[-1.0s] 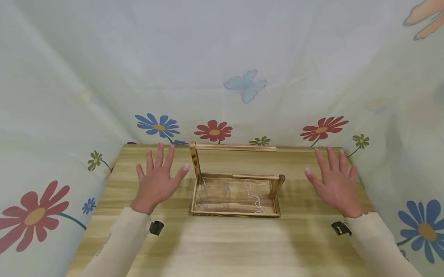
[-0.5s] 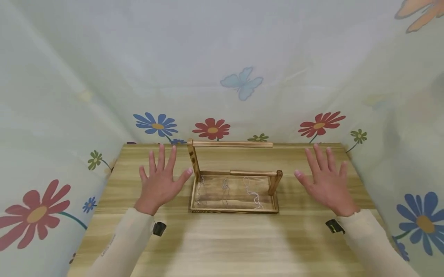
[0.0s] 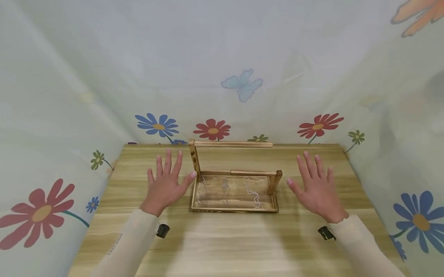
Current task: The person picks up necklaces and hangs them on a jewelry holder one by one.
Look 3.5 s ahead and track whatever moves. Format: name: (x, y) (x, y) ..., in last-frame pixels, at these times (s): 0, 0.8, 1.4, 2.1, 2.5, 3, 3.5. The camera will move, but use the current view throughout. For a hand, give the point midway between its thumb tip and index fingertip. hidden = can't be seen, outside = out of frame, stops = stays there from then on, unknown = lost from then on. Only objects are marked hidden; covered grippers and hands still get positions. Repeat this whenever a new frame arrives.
left hand: (185, 162) (185, 166) (191, 170) (194, 175) (194, 175) unknown
right hand: (287, 167) (277, 177) (269, 182) (268, 189) (270, 193) (262, 192) (248, 183)

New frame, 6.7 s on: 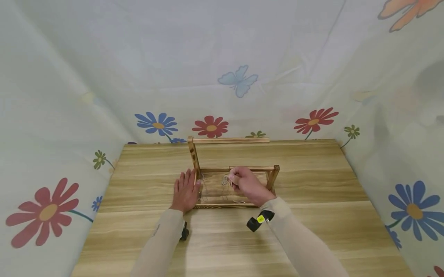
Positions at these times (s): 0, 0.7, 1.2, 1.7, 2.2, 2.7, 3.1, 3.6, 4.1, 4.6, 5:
bright silver chain necklace: (231, 182) (224, 172) (223, 161) (223, 157) (228, 153) (232, 153) (240, 151) (251, 149) (260, 149) (266, 149) (271, 149)
right hand: (226, 176) (220, 159) (221, 145) (221, 139) (226, 136) (232, 136) (239, 136) (252, 134) (262, 133) (268, 132) (273, 133)

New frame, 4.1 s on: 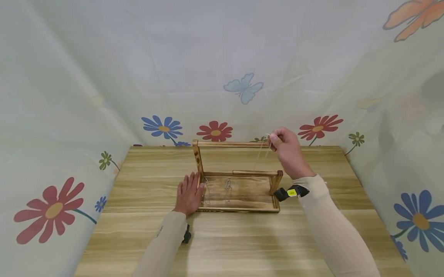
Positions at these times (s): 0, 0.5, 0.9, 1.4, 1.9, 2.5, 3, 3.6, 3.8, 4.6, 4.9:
bright silver chain necklace: (264, 153) (270, 154) (275, 154) (280, 154) (278, 154) (274, 154) (271, 155) (267, 155) (263, 155) (254, 155) (249, 155)
right hand: (266, 138) (271, 137) (277, 138) (280, 138) (277, 139) (272, 140) (269, 142) (263, 141) (261, 141) (250, 142) (247, 141)

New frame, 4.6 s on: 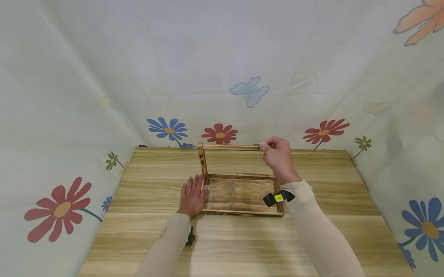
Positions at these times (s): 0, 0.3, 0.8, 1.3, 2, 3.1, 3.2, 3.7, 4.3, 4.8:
bright silver chain necklace: (259, 158) (254, 158) (248, 159) (242, 159) (230, 160) (216, 163) (217, 163) (216, 163) (217, 163) (217, 159)
right hand: (256, 145) (252, 144) (244, 144) (237, 144) (226, 144) (211, 141) (210, 141) (211, 142) (211, 144) (218, 145)

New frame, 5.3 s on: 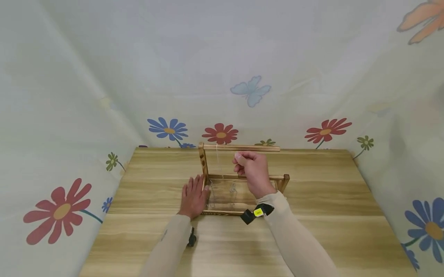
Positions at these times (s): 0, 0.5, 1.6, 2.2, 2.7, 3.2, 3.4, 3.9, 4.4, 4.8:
right hand: (230, 155) (234, 176) (228, 195) (228, 206) (229, 206) (226, 204) (224, 202) (222, 200) (223, 199) (219, 190)

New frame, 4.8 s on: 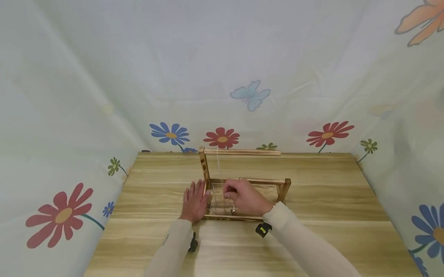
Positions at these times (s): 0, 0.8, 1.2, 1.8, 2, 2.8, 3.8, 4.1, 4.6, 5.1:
thin dark silver pendant necklace: (232, 204) (224, 199) (222, 193) (223, 193) (223, 192) (224, 184) (237, 175) (240, 176) (247, 174) (252, 173)
right hand: (220, 194) (215, 180) (216, 175) (216, 171) (216, 171) (218, 167) (230, 157) (235, 157) (242, 156) (251, 155)

